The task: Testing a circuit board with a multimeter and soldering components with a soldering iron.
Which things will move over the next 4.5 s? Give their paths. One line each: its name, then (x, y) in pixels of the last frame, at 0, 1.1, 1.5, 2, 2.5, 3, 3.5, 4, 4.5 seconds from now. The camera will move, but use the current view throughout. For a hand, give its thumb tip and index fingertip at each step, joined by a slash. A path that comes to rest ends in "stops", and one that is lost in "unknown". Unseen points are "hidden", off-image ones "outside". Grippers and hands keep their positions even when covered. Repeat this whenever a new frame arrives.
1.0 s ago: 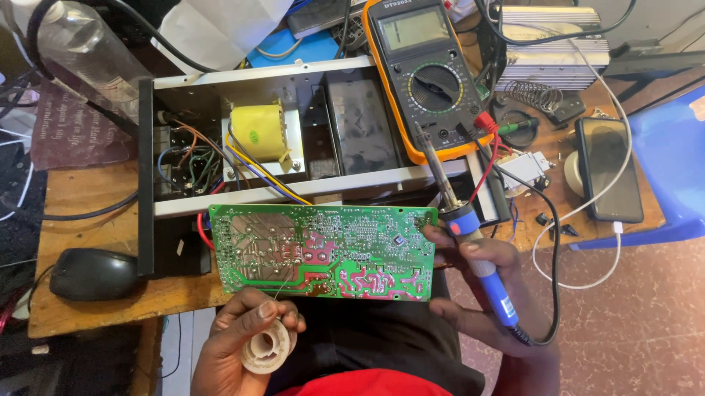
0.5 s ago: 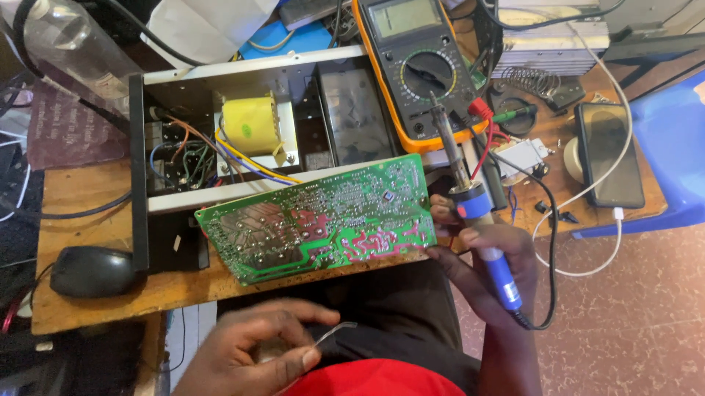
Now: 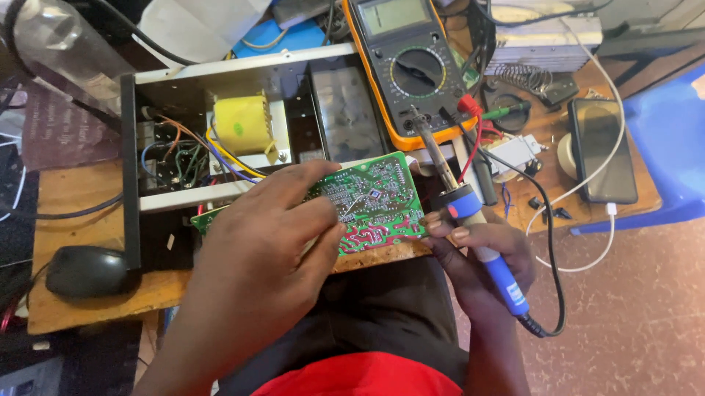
green circuit board: (344, 212) (276, 232) (308, 238) stops
blue soldering iron: (471, 224) (513, 247) (499, 260) (483, 252) (480, 252) stops
left hand: (342, 228)/(324, 239) (352, 232)/(353, 232) (371, 277)/(363, 289) (367, 271)/(361, 283) (363, 267)/(352, 287) (368, 267)/(358, 282) stops
right hand: (430, 245)/(460, 243) (540, 251)/(509, 241) (512, 259)/(483, 250) (498, 252)/(472, 240) (491, 252)/(468, 241) stops

